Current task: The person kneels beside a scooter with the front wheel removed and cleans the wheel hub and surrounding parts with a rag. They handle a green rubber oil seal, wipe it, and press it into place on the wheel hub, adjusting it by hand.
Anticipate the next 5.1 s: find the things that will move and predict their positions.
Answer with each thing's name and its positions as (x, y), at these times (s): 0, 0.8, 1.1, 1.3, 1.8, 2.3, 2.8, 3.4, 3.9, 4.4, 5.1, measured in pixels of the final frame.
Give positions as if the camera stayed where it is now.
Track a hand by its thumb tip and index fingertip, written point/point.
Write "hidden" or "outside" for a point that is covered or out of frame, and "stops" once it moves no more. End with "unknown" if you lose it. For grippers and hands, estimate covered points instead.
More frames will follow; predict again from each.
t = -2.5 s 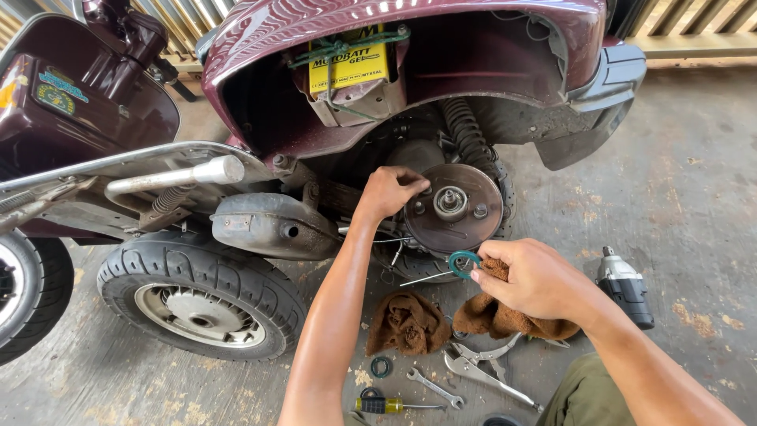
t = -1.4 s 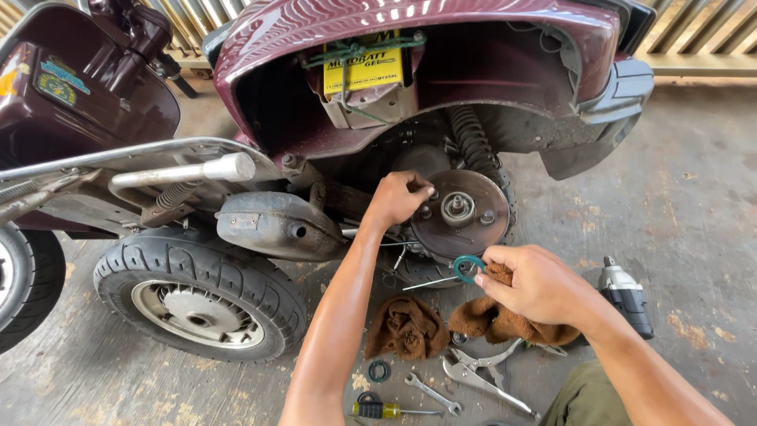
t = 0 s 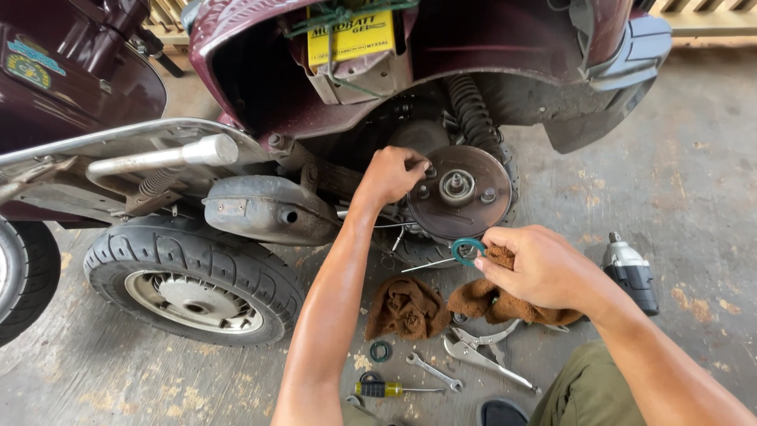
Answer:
green rubber oil seal: (468, 251) (467, 252) (469, 249) (468, 249) (471, 250) (466, 254) (432, 274) (386, 238) (385, 229) (391, 224) (393, 222)
brown rag: (503, 303) (501, 302) (505, 300) (501, 300) (508, 302) (503, 301) (466, 312) (452, 241) (465, 228) stops
left hand: (423, 167)/(425, 165) (424, 162)/(426, 160) (423, 169)/(423, 166) (423, 161)/(423, 164) (423, 174)/(425, 169) (430, 154)/(422, 167) (428, 264)/(430, 265) (375, 227)/(381, 235) (374, 217)/(379, 227) (382, 212)/(387, 221) (380, 210)/(387, 218)
right hand: (481, 257)/(484, 262) (478, 258)/(485, 265) (482, 256)/(490, 264) (481, 257)/(490, 263) (486, 256)/(489, 262) (480, 260)/(488, 266) (454, 280)/(440, 279) (430, 172)/(446, 161) (430, 170)/(425, 164) (423, 175)/(429, 180) (426, 174)/(431, 180)

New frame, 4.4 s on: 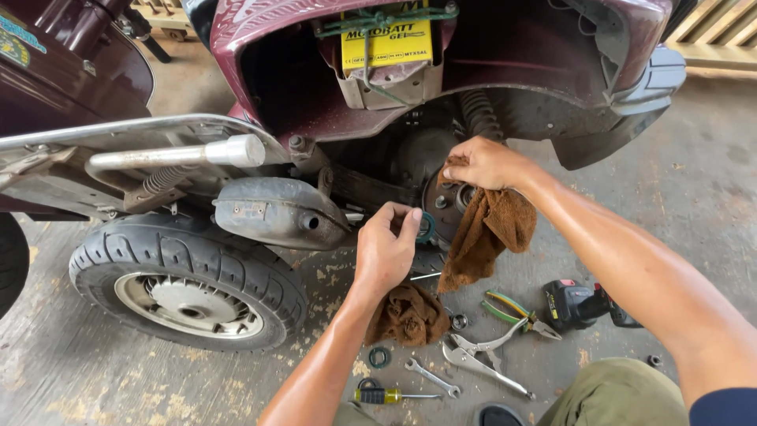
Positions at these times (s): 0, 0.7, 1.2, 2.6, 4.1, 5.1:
left hand: (415, 213)/(416, 223) (415, 211)/(418, 220) (414, 204)/(419, 212) (405, 208)/(406, 215) stops
right hand: (447, 176)/(452, 182) (449, 176)/(453, 182) (449, 179)/(456, 183) (458, 157)/(459, 162) (447, 178)/(462, 174) (449, 172)/(472, 172)

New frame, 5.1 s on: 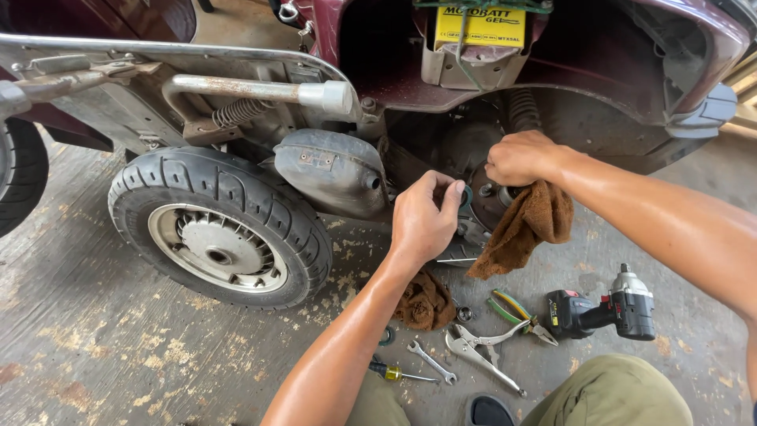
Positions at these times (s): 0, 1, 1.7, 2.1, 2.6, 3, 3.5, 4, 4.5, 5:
right hand: (488, 169)/(508, 173) (493, 154)/(495, 156) (492, 172)/(494, 172) (502, 169)/(489, 164) (488, 175)/(491, 171) stops

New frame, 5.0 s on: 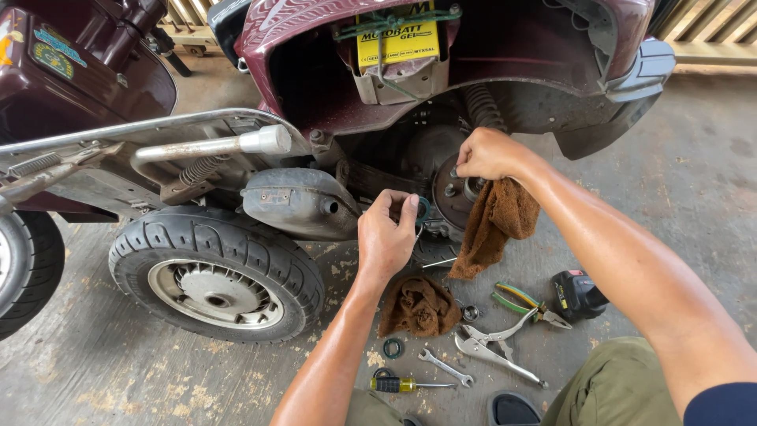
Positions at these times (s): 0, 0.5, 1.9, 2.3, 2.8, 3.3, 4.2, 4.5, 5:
green rubber oil seal: (420, 209) (420, 208) (421, 210) (419, 210) (415, 208) (415, 207) (413, 209) (413, 210) (451, 247)
brown rag: (496, 220) (494, 220) (498, 217) (497, 217) (499, 220) (507, 240) (512, 219) (505, 265) (488, 295)
left hand: (411, 199)/(412, 205) (410, 198)/(412, 203) (411, 201)/(412, 206) (409, 200)/(411, 205) (404, 199)/(406, 205) (406, 199)/(406, 205) (406, 200)/(404, 206) (405, 200)/(406, 206) (447, 237)/(447, 237)
right hand: (456, 172)/(460, 173) (458, 171)/(461, 173) (459, 172)/(459, 176) (459, 170)/(463, 173) (474, 159)/(475, 175) (481, 165)/(481, 160) (478, 147)/(472, 160) (478, 248)/(461, 237) (470, 258)/(463, 260)

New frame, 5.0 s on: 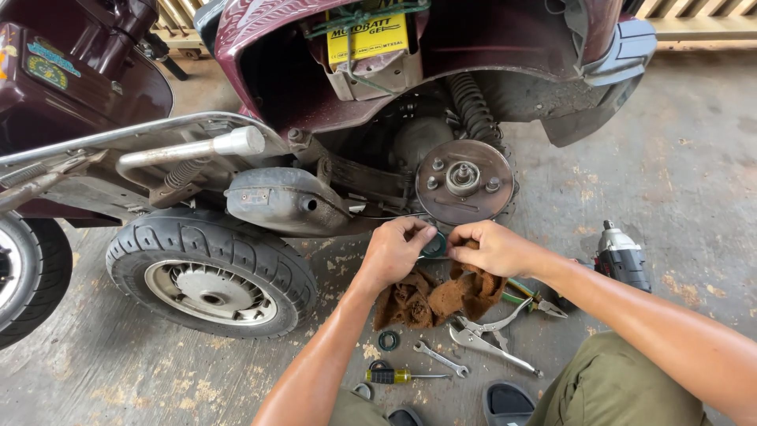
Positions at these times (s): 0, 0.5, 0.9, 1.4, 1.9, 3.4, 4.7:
green rubber oil seal: (433, 244) (477, 218) (497, 199) stops
brown rag: (468, 291) (512, 271) (535, 249) (532, 259) (511, 293) stops
left hand: (429, 233)/(431, 232) (449, 215)/(451, 222) (421, 210)/(420, 207) (427, 198)/(422, 193) (433, 179)/(432, 178) (434, 179)/(438, 176) (433, 177)/(438, 174)
right hand: (453, 254)/(447, 256) (490, 229)/(493, 240) (508, 204)/(514, 224) (509, 210)/(508, 229) (487, 272)/(494, 279) (470, 268)/(465, 269) (471, 267)/(462, 266)

